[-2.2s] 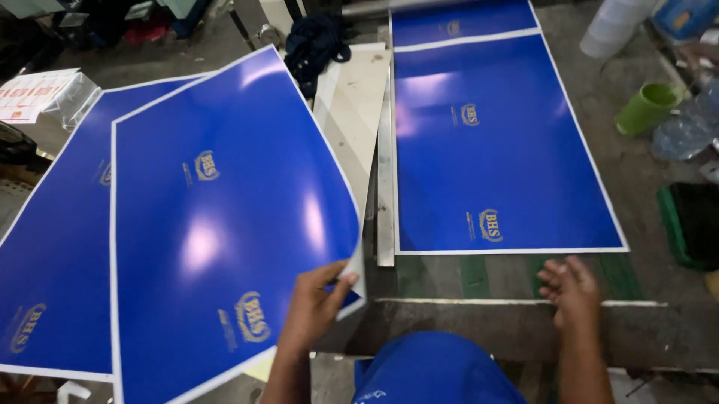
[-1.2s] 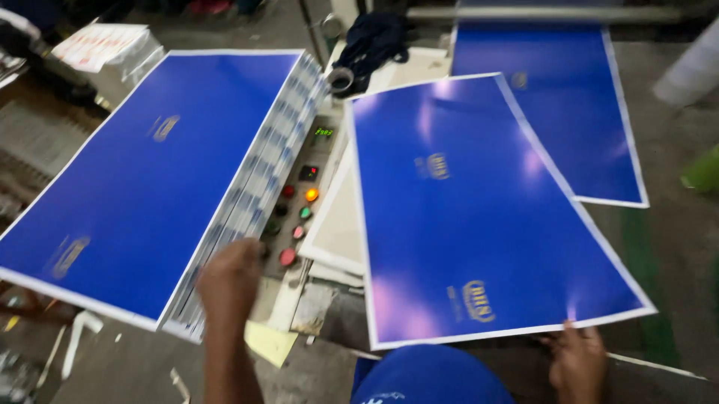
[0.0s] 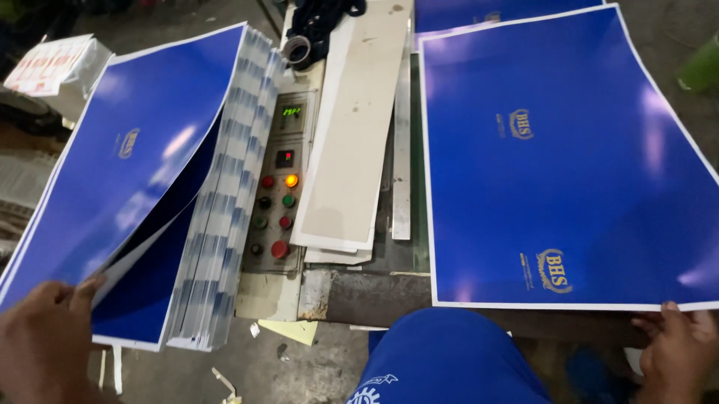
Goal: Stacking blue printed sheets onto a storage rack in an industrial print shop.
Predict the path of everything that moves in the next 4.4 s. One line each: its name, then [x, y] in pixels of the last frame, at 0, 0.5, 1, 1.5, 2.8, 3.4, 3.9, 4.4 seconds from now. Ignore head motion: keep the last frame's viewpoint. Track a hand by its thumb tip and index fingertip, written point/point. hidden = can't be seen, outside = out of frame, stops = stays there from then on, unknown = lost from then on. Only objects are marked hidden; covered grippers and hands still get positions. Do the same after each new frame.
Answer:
blue printed sheet: [556, 168] [579, 162] outside outside outside outside outside hidden
blue printed sheet: [124, 168] [132, 173] [182, 228] [307, 189] [542, 175] [546, 174] [523, 130] outside
blue printed sheet: hidden [202, 212] [202, 212] [202, 212] [201, 193] [220, 175] [234, 171] [388, 153]
left hand: [100, 286]/[84, 311] [117, 264]/[106, 273] [295, 255]/[290, 244] [466, 246]/[457, 228] [284, 240]/[279, 238] [314, 230]/[312, 218] [335, 231]/[331, 219] [457, 257]/[454, 236]
right hand: [669, 307]/[669, 299] [625, 280]/[627, 274] [568, 248]/[571, 235] [455, 267]/[450, 252] [670, 305]/[669, 294] [643, 305]/[643, 298] [614, 228]/[610, 225] [491, 269]/[488, 248]

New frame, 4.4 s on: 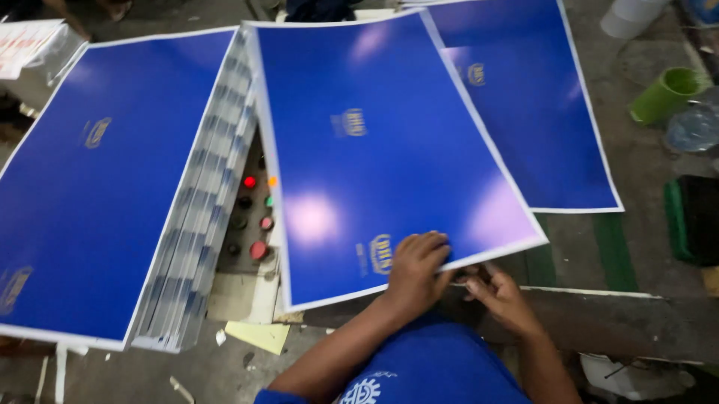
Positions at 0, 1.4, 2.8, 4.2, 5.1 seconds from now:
blue printed sheet: [382, 163] [515, 176] [480, 17] stops
blue printed sheet: [107, 185] [66, 173] [230, 202] [489, 184] [519, 188]
blue printed sheet: hidden [56, 204] [56, 204] [56, 204] [199, 202]
left hand: [444, 266]/[441, 246] [10, 310]/[7, 328] [372, 237]/[372, 225] [150, 301]/[124, 310] [322, 223]/[313, 225]
right hand: [475, 280]/[471, 260] [629, 304]/[631, 286] [540, 265]/[542, 254] [593, 273]/[592, 264] [617, 311]/[618, 303]

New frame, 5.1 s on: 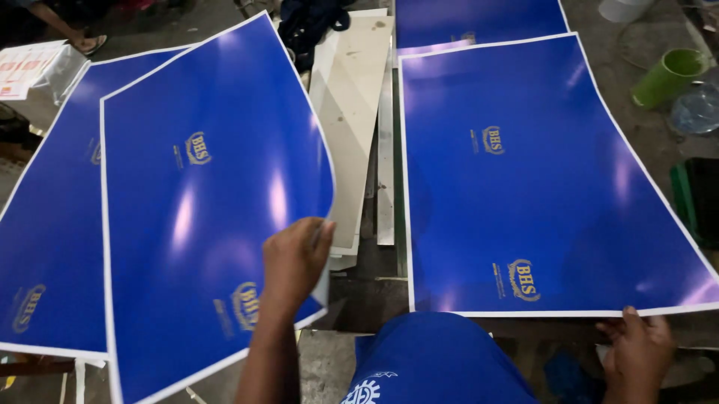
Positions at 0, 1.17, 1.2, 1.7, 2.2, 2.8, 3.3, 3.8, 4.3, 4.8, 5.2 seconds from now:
blue printed sheet: [528, 185] [468, 15] [468, 15] [468, 15] [468, 15] [468, 15] [468, 15] [468, 15] hidden hidden hidden
blue printed sheet: [208, 213] [268, 210] [273, 216] [415, 182] [465, 180] [532, 177] [525, 183] [509, 147] [445, 111] stops
blue printed sheet: [56, 219] [56, 219] [56, 219] [56, 219] [56, 219] [77, 166] [204, 201] [205, 200] [235, 224] [373, 185] [460, 169]
left hand: [329, 226]/[321, 228] [430, 227]/[424, 217] [439, 228]/[433, 218] [310, 237]/[305, 223] [147, 309]/[131, 311] [174, 258]/[164, 258] [308, 226]/[303, 226] [315, 225]/[312, 220] [403, 234]/[399, 222] [420, 251]/[407, 227] [154, 282]/[133, 285]
right hand: [630, 308]/[632, 300] [457, 290]/[458, 254] [454, 291]/[453, 257] [526, 264]/[526, 254] unknown

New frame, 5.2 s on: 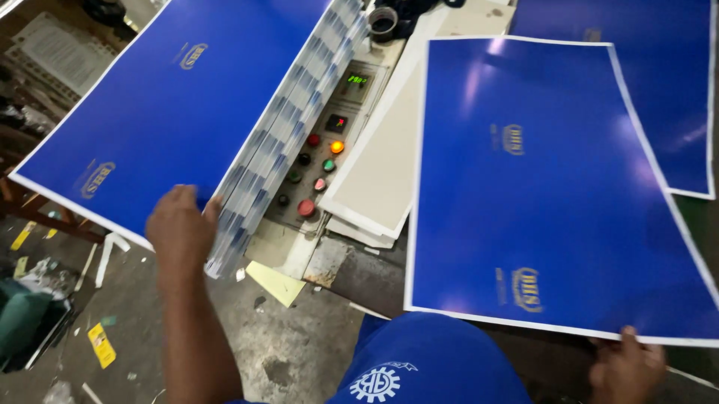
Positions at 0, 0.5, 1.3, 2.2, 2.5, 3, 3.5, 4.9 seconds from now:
blue printed sheet: [545, 191] [579, 204] [612, 229] [633, 37] stops
blue printed sheet: [174, 107] [155, 102] [345, 150] [394, 157] [439, 170] [534, 180] [577, 198] [609, 185]
blue printed sheet: hidden [185, 112] [185, 112] [185, 112] [185, 112] [185, 112] [164, 99] [338, 139]
left hand: [216, 199]/[198, 195] [137, 195]/[135, 202] [422, 204]/[417, 204] [492, 237]/[491, 224] [523, 263]/[521, 236] [241, 186]/[221, 190] [155, 177]/[146, 189] [400, 187]/[404, 181]
right hand: [626, 328]/[630, 320] [676, 355]/[674, 348] [659, 387]/[666, 382] [516, 303]/[523, 279] [504, 295]/[498, 288] [607, 318]/[610, 312] [664, 358]/[675, 344] [629, 318]/[637, 310]

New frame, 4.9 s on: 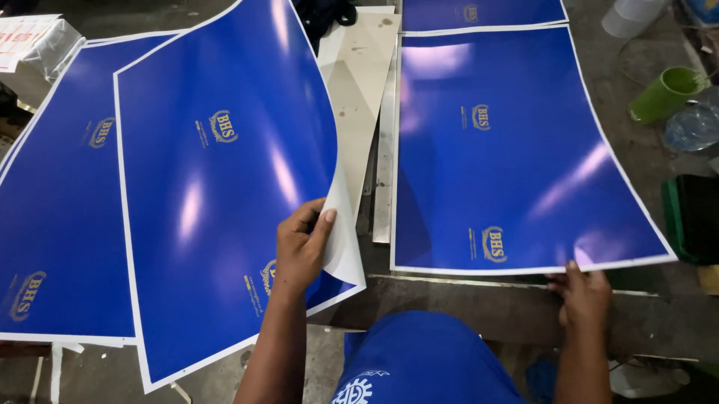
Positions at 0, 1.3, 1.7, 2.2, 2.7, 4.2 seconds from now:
blue printed sheet: [511, 157] [475, 40] [475, 40] [475, 40] [475, 40] hidden
blue printed sheet: [230, 191] [438, 176] [484, 170] [532, 181] [528, 185] [542, 76]
blue printed sheet: [67, 202] [67, 202] [67, 202] [95, 165] [176, 212] [394, 161]
left hand: [330, 210]/[334, 202] [206, 238]/[195, 233] [164, 282]/[153, 290] [92, 270]/[67, 287] [266, 233]/[258, 236] [458, 248]/[452, 224]
right hand: [574, 264]/[578, 255] [536, 271]/[534, 267] [593, 277]/[588, 272] [628, 307]/[626, 304] [617, 305]/[613, 306] [479, 265]/[479, 255]

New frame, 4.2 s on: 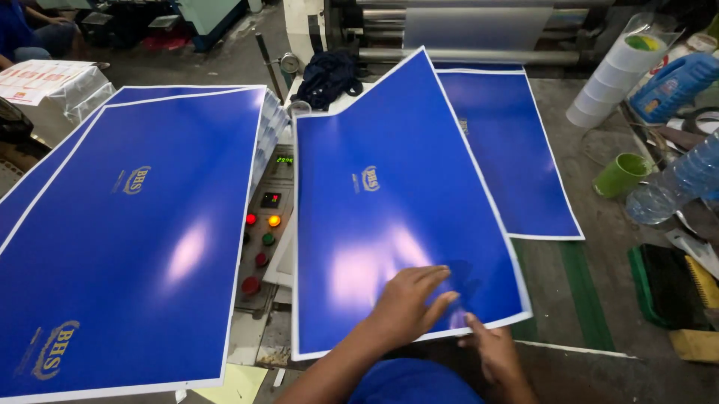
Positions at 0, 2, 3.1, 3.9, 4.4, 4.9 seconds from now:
blue printed sheet: [393, 213] hidden [386, 111] stops
blue printed sheet: [129, 241] [133, 215] [148, 285] hidden hidden [494, 243]
blue printed sheet: hidden hidden [6, 335] [6, 335] [107, 223] [110, 218]
left hand: [450, 296]/[444, 273] [159, 301]/[135, 327] [359, 279]/[351, 282] [264, 327]/[245, 281] [191, 296]/[173, 312] [136, 266]/[92, 298]

